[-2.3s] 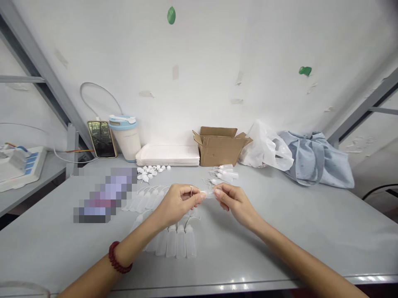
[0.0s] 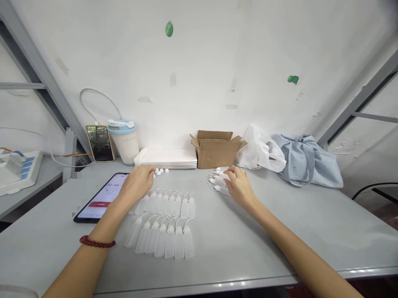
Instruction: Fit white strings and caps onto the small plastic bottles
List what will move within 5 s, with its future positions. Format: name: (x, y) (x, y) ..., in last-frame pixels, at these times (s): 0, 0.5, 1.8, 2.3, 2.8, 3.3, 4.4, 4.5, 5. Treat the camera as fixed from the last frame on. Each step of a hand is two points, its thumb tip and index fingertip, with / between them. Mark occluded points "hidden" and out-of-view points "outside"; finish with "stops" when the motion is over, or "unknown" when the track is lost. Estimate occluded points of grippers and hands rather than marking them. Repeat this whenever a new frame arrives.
small translucent bottle with string: (192, 207) (192, 207) (202, 198) (203, 197) (204, 200) (204, 201) (204, 192) (205, 193) (207, 192)
small white cap: hidden (164, 170) (193, 187) (196, 193) (198, 195) (199, 197) (196, 190) stops
left hand: (152, 172)/(157, 172) (164, 172)/(168, 170) (196, 186)/(195, 186) (199, 194)/(198, 192) (200, 196)/(197, 193) (201, 196)/(199, 198) (199, 192)/(198, 194) (199, 192)/(198, 195) (201, 193)/(201, 195)
right hand: (227, 178)/(222, 174) (192, 215)/(190, 206) (206, 203)/(203, 206) (208, 200)/(206, 201) (207, 195)/(210, 198) (208, 195)/(211, 195) (207, 192)/(206, 197) (206, 197)/(204, 191) (209, 195)/(204, 193)

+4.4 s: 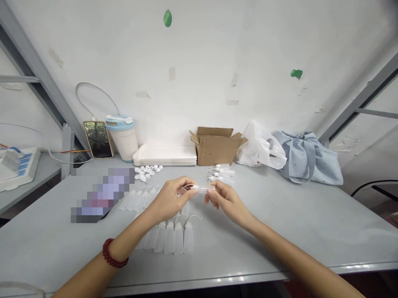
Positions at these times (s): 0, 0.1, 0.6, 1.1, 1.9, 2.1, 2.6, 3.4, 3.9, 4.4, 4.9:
small translucent bottle with string: (203, 189) (205, 190) (207, 189) (207, 193) (207, 193) (209, 193) (222, 175) (221, 178) hidden hidden hidden
small translucent bottle with string: (188, 238) (188, 238) (188, 238) (188, 238) (188, 238) (188, 238) (188, 238) (188, 238) (190, 240) (200, 213) (199, 205)
small white cap: (195, 187) (196, 188) (198, 188) (198, 193) (201, 192) (202, 192) (215, 173) hidden hidden hidden hidden
small white cap: hidden hidden hidden hidden hidden hidden hidden hidden (161, 173) (176, 180) (195, 191)
left hand: (199, 189)/(198, 191) (199, 189)/(198, 192) (201, 190)/(201, 192) (200, 188)/(199, 204) (201, 194)/(201, 206) (203, 195)/(204, 203) (148, 172)/(150, 168) (150, 175)/(153, 173) (163, 173)/(164, 172) (176, 177)/(175, 180) (197, 194)/(197, 194)
right hand: (207, 189)/(206, 194) (206, 194)/(204, 188) (209, 192)/(204, 190) (212, 194)/(205, 189) (213, 188)/(207, 192) (213, 185)/(208, 195) (219, 176)/(223, 174) (216, 184)/(217, 184) (195, 258)/(182, 242) (200, 233)/(196, 229) (203, 222)/(197, 221)

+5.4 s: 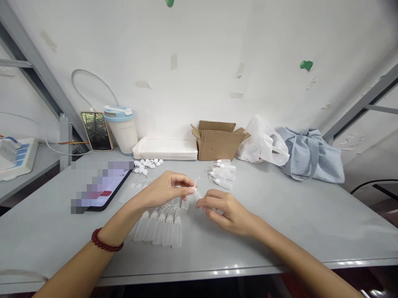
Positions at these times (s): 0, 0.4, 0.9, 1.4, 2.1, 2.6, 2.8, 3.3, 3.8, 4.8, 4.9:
small translucent bottle with string: (198, 197) (204, 190) (206, 191) (206, 192) (200, 189) (204, 188) (205, 186) (207, 184) (207, 185) stops
small white cap: (195, 190) (195, 184) (197, 186) (196, 186) (192, 188) (196, 187) (196, 183) (197, 181) (196, 184) (199, 188) (200, 187)
left hand: (197, 191)/(196, 192) (197, 186)/(198, 186) (198, 184)/(195, 192) (199, 187)/(198, 191) (197, 183)/(195, 195) (198, 182)/(194, 196) (199, 185)/(198, 191) (201, 184)/(202, 186) (202, 183)/(197, 197) (201, 190)/(200, 197) (201, 191)/(201, 197)
right hand: (208, 208)/(196, 211) (211, 186)/(204, 193) (210, 187)/(209, 195) (210, 188)/(210, 194) (207, 191)/(201, 186) (210, 190)/(205, 189) (212, 186)/(212, 196) (213, 185)/(214, 198) (212, 190)/(207, 184) (213, 187)/(210, 195) (212, 185)/(219, 200)

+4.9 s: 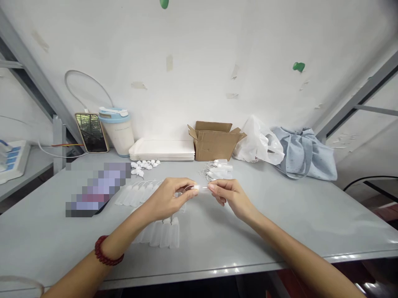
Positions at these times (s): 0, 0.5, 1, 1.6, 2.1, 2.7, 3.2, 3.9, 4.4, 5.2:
small translucent bottle with string: (205, 188) (223, 162) (222, 166) hidden hidden hidden hidden hidden hidden hidden
small translucent bottle with string: (181, 204) (181, 204) (181, 204) (183, 196) (189, 189) (194, 187) (195, 189) (199, 191) (200, 187) (203, 189)
small white cap: (197, 187) (217, 160) hidden hidden hidden hidden hidden hidden hidden hidden
small white cap: hidden hidden hidden (146, 175) (153, 170) (189, 172) (193, 179) (191, 183) (192, 183) (195, 186)
left hand: (197, 191)/(198, 197) (155, 165)/(159, 163) (137, 175)/(145, 168) (141, 177)/(149, 175) (154, 173)/(154, 174) (190, 173)/(194, 176) (193, 178)/(197, 182) (194, 182)/(195, 183) (196, 184)/(193, 172) (198, 184)/(198, 188)
right hand: (209, 185)/(215, 199) (227, 163)/(224, 160) (222, 169)/(218, 161) (187, 218)/(181, 205) (195, 201)/(188, 198) (198, 205)/(193, 201) (200, 197)/(202, 198) (205, 186)/(207, 192) (200, 191)/(200, 188) (206, 181)/(207, 195)

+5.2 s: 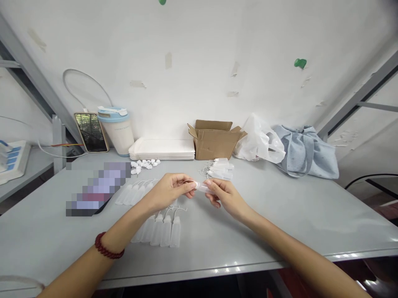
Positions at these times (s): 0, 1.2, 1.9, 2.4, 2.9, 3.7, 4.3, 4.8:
small translucent bottle with string: (203, 188) (205, 187) (207, 185) (207, 188) (206, 189) (220, 172) (220, 175) hidden
small white cap: (196, 185) (198, 187) (199, 185) (199, 188) (200, 189) (212, 169) hidden hidden
left hand: (199, 183)/(198, 187) (201, 184)/(197, 196) (200, 187)/(202, 191) (201, 190)/(199, 202) (199, 192)/(203, 195) (142, 166)/(147, 162) (147, 170)/(153, 169) (147, 170)/(151, 167)
right hand: (207, 180)/(208, 194) (207, 181)/(207, 185) (207, 186)/(203, 189) (207, 186)/(203, 189) (207, 181)/(213, 194) (219, 177)/(216, 175) (219, 178)/(216, 173) (179, 259)/(173, 239)

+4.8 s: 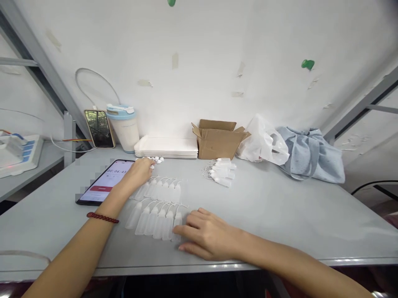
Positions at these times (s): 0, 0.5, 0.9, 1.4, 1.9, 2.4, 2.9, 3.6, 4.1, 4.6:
small translucent bottle with string: (177, 226) (189, 205) (198, 191) (200, 193) (203, 192) (204, 191) (204, 190) (204, 187) stops
small white cap: (152, 166) (170, 168) (190, 181) (194, 188) (195, 185) (193, 184) (195, 184) stops
left hand: (151, 167)/(155, 164) (173, 169)/(171, 166) (191, 182)/(194, 182) (196, 187)/(195, 195) (196, 185)/(196, 189) (197, 187)/(196, 192) (198, 185)/(197, 189) (199, 184)/(197, 188) (198, 186)/(196, 192) (198, 180)/(194, 196)
right hand: (179, 253)/(174, 234) (187, 225)/(187, 217) (202, 208)/(194, 205) (207, 196)/(204, 201) (208, 189)/(207, 192) (209, 187)/(209, 190) (208, 186)/(209, 189) (204, 190)/(202, 184) (205, 189)/(199, 193) (207, 189)/(200, 190)

